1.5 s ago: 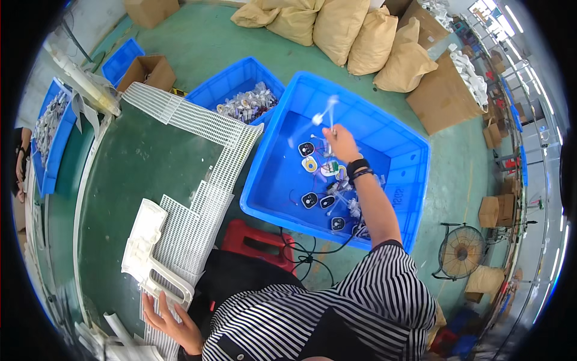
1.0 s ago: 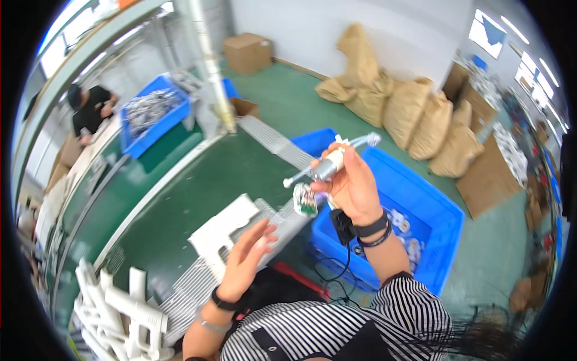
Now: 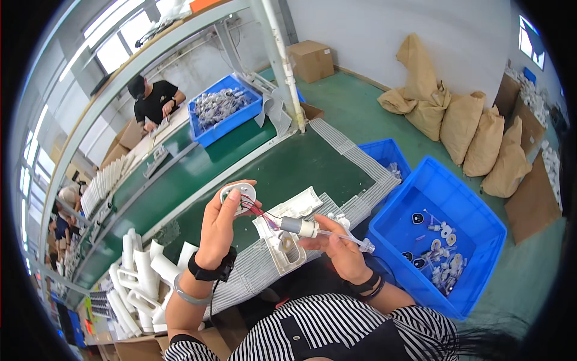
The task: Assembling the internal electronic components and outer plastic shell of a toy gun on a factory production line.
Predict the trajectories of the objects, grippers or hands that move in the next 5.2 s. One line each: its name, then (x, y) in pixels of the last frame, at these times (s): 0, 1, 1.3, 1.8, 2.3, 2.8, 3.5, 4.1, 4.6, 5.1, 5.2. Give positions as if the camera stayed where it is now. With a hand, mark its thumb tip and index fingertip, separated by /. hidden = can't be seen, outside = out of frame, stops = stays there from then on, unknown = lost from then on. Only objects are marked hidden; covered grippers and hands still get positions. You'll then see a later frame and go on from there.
wired motor and pump assembly with battery, tubes and end caps: (292, 226) (331, 211) (339, 208) (321, 215) (326, 215) (291, 216) (279, 219) (282, 222) stops
left hand: (239, 191)/(256, 185) (291, 161)/(301, 169) (309, 163)/(323, 168) (318, 177)/(324, 177) (283, 182)/(283, 183) (289, 187)/(293, 180) (243, 232)/(248, 227) (259, 240)/(251, 236) (261, 231)/(251, 229) (263, 232)/(250, 219) (264, 233)/(251, 220)
right hand: (332, 237)/(316, 217) (361, 221)/(340, 214) (317, 251)/(307, 266) (316, 227)/(316, 208) (336, 234)/(343, 214) (293, 231)/(289, 200) (292, 219)/(278, 208) (298, 224)/(288, 208) unknown

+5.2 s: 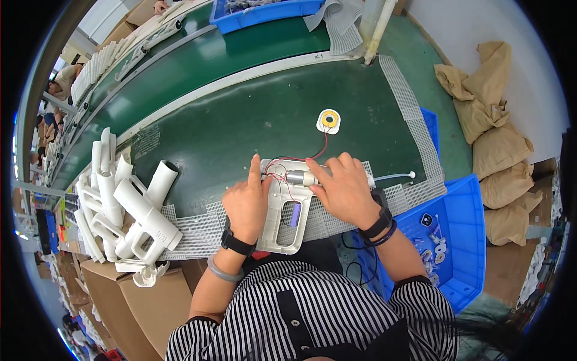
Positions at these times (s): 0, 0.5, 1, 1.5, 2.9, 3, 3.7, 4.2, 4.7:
wired motor and pump assembly with battery, tubes and end caps: (296, 178) (295, 177) (298, 175) (282, 180) (274, 171) (274, 172) (271, 172) (308, 181) (304, 179)
white plastic toy gun shell half: (288, 191) (290, 192) (294, 189) (288, 194) (290, 198) (289, 198) (288, 197) (308, 193) (308, 193)
left hand: (267, 179)/(255, 157) (276, 187)/(257, 159) (292, 218)/(288, 211) (283, 207)/(272, 204) (276, 220)/(275, 201) (274, 220)/(274, 202) (274, 221)/(276, 202) (297, 162)/(291, 145) (320, 128)/(311, 121)
right hand: (314, 188)/(310, 162) (313, 187)/(310, 162) (314, 184)/(311, 160) (300, 188)/(289, 174) (283, 187)/(282, 184) (283, 188)/(283, 185) (282, 192)/(283, 188) (372, 199)/(375, 185) (345, 213)/(355, 197)

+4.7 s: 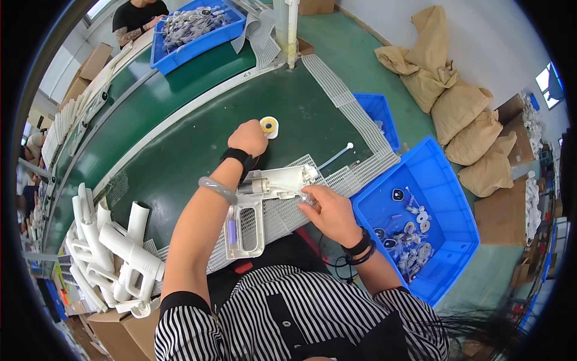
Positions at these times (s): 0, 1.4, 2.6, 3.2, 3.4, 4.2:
wired motor and pump assembly with battery, tubes and end caps: (259, 187) (253, 187) (305, 190) (252, 184) (251, 186) (298, 183)
white plastic toy gun shell half: (261, 196) (261, 196) (244, 193) (247, 191) (247, 192) (246, 213)
left hand: (265, 139)/(256, 135) (279, 224)/(282, 219) (298, 185)/(306, 179) (304, 179)/(306, 171) (303, 176)/(303, 171) (297, 172)/(297, 168)
right hand: (301, 207)/(306, 190) (284, 241)/(290, 204) (312, 205)/(327, 169) (318, 187)/(317, 161) (316, 182)/(314, 157) (313, 178)/(310, 157)

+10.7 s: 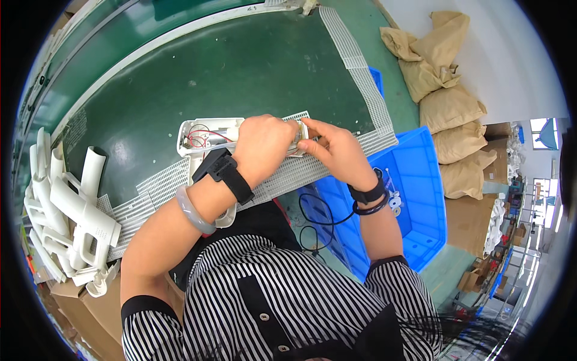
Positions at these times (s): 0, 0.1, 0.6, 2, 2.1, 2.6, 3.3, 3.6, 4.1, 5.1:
wired motor and pump assembly with battery, tubes and end caps: (224, 136) (223, 136) (223, 137) (228, 137) (227, 137) (221, 138) (220, 138) (221, 138) (219, 137) (268, 148)
white plastic toy gun shell half: (218, 143) (218, 143) (219, 146) (228, 154) (229, 153) (227, 152) (227, 153) (227, 153) (226, 153) (253, 134)
left hand: (286, 139)/(281, 140) (286, 138)/(281, 139) (286, 137)/(280, 138) (202, 149)/(211, 125) (205, 154)/(211, 133) (206, 154)/(207, 148) (205, 165)/(209, 150) (208, 163)/(210, 149) (212, 171)/(213, 149) (260, 155)/(265, 145)
right hand: (299, 144)/(302, 122) (299, 145)/(301, 122) (295, 157)/(304, 123) (282, 160)/(287, 150) (284, 158)/(287, 149) (283, 143)/(284, 139) (285, 152)/(278, 145) (267, 155)/(268, 137) (266, 154)/(269, 140) (280, 160)/(279, 128)

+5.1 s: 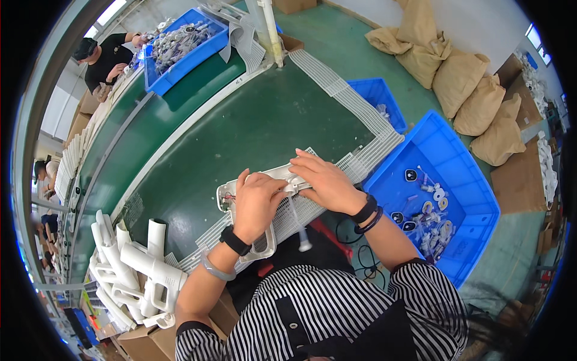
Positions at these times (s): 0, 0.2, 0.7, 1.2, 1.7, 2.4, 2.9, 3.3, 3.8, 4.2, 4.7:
wired motor and pump assembly with battery, tubes and end caps: (288, 188) (289, 190) (288, 190) (264, 187) (266, 188) (268, 187) (266, 185) (267, 184) (255, 187) stops
white plastic toy gun shell half: (273, 180) (273, 182) (275, 183) (268, 197) (265, 201) (266, 201) (266, 199) (267, 198) (263, 199) (259, 200) (263, 197)
left hand: (284, 195)/(285, 186) (286, 197)/(285, 188) (285, 200)/(286, 187) (265, 204)/(255, 180) (258, 196)/(261, 178) (260, 196)/(262, 178) (256, 191)/(259, 173) (257, 192)/(260, 177) (255, 211)/(246, 183) (233, 228)/(217, 204) (258, 250)/(253, 241)
right hand: (303, 194)/(292, 169) (302, 195)/(291, 171) (302, 193)/(291, 169) (303, 192)/(290, 172) (304, 192)/(291, 172) (305, 192)/(292, 171) (304, 191)/(291, 170) (303, 192)/(291, 171) (303, 191)/(290, 166) (309, 190)/(293, 162) (304, 229)/(307, 222)

